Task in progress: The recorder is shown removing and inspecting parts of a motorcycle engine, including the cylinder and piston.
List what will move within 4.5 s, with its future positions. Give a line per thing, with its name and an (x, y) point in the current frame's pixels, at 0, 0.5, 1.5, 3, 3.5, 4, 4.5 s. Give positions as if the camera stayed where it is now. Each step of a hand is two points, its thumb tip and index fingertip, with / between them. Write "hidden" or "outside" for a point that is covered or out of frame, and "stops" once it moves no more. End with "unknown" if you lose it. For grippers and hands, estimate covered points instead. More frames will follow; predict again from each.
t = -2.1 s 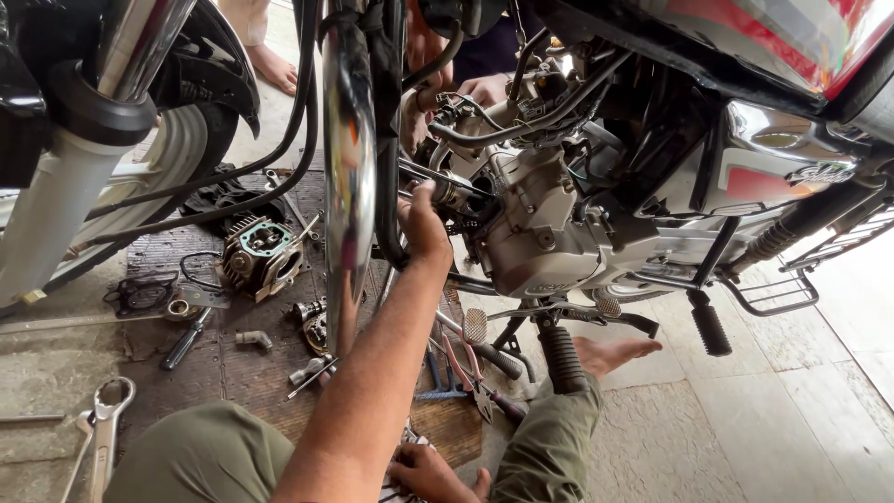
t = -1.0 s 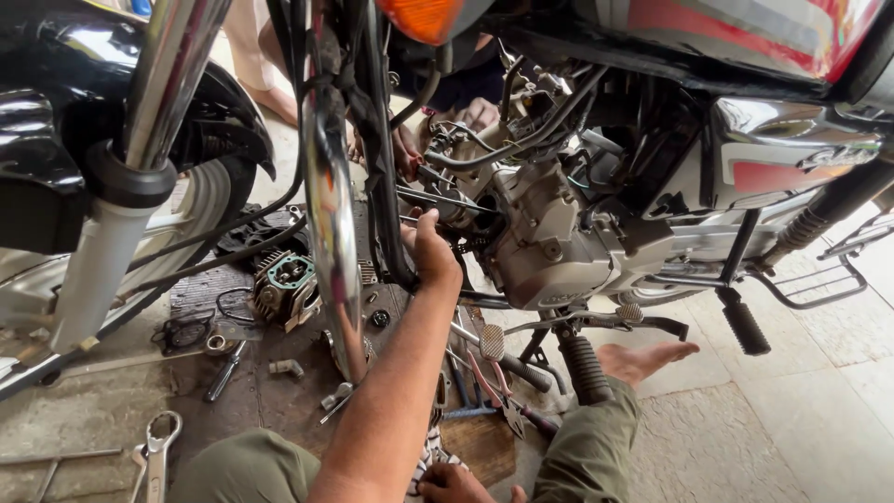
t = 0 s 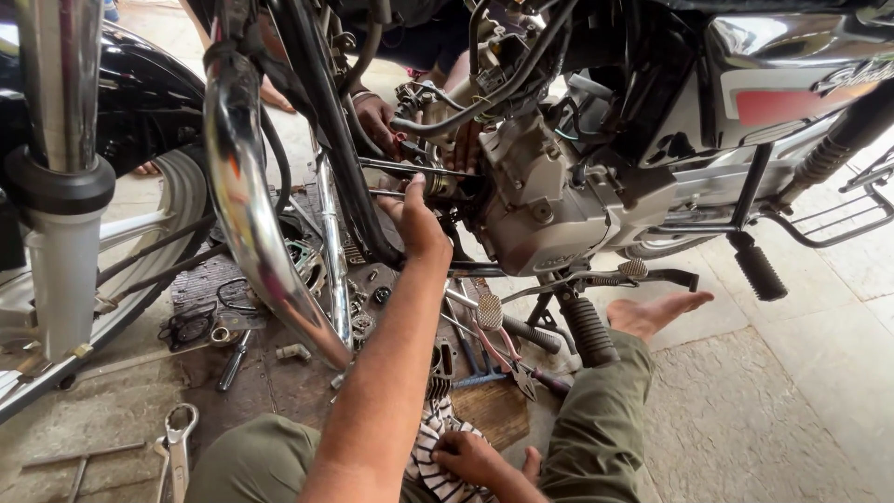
left hand: (418, 180)/(384, 176) (426, 184)/(385, 178) (441, 186)/(387, 176) stops

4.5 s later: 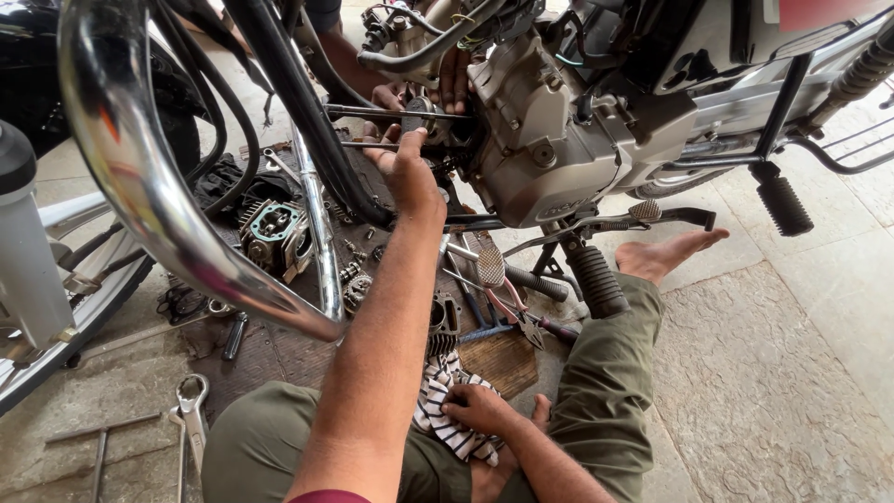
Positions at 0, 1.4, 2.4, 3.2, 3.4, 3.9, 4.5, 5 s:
left hand: (422, 134)/(368, 121) (416, 145)/(378, 125) (404, 142)/(387, 132) (384, 143)/(374, 131) (384, 139)/(368, 127) (395, 142)/(377, 133) (388, 139)/(382, 129) (379, 135)/(385, 128)
right hand: (444, 409)/(447, 410) (447, 415)/(449, 411) (532, 326)/(485, 286) (436, 409)/(441, 406) (435, 404)/(439, 401) stops

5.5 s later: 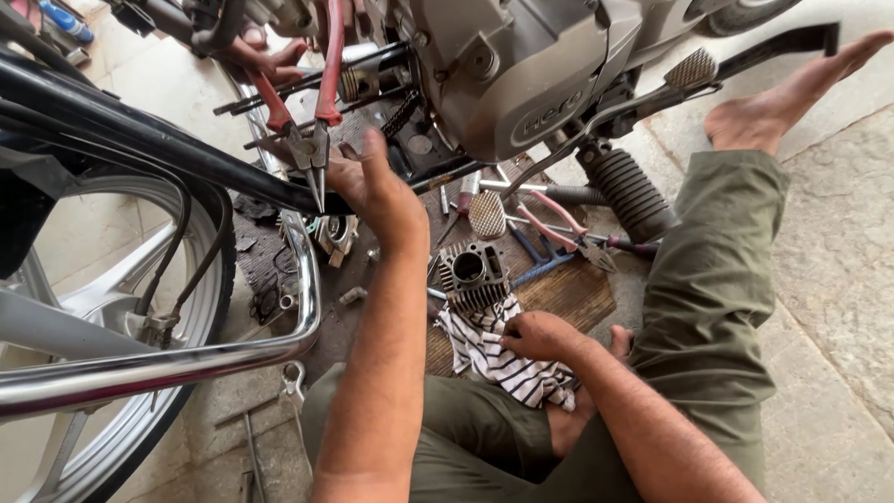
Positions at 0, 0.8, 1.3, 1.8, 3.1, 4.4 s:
red-handled circlip pliers: (309, 136) (407, 292) (459, 233) (414, 199) (364, 156) (335, 160)
left hand: (365, 131)/(336, 128) (378, 345)/(385, 291) (364, 280)/(364, 257) (329, 142)/(354, 137) (329, 170)/(335, 149) (356, 420)/(344, 398)
right hand: (503, 343)/(509, 340) (458, 388)/(473, 272) (461, 312)/(465, 256) (439, 279)/(438, 236) (377, 242)/(394, 186) (363, 249)/(369, 185)

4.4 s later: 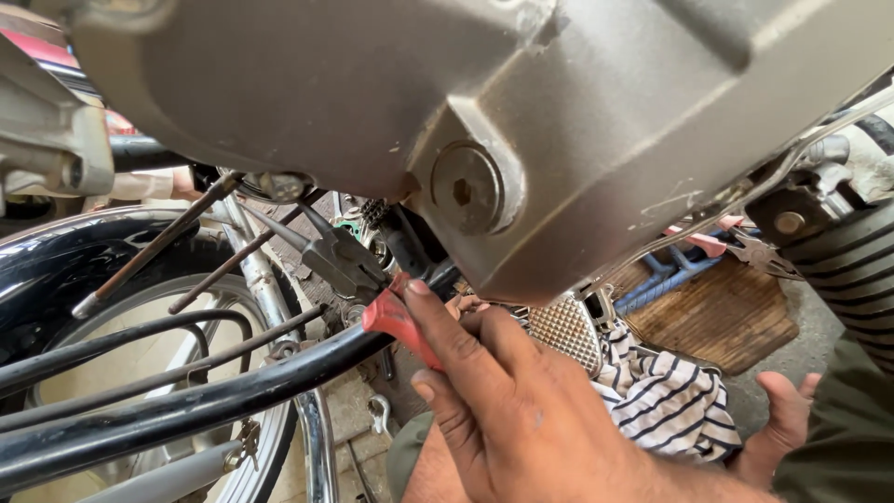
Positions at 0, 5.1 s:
red-handled circlip pliers: (360, 279) (370, 307)
left hand: (462, 431)/(447, 405) outside
right hand: (429, 392)/(423, 287) (460, 416)/(436, 294)

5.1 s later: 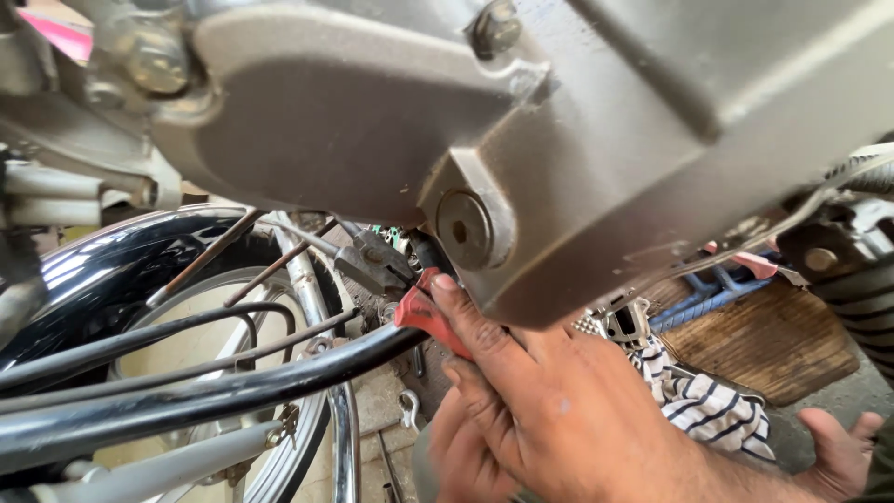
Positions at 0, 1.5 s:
red-handled circlip pliers: (391, 279) (432, 252)
left hand: (523, 498)/(505, 483) (367, 197)/(311, 90)
right hand: (462, 385)/(448, 273) (488, 333)/(491, 258)

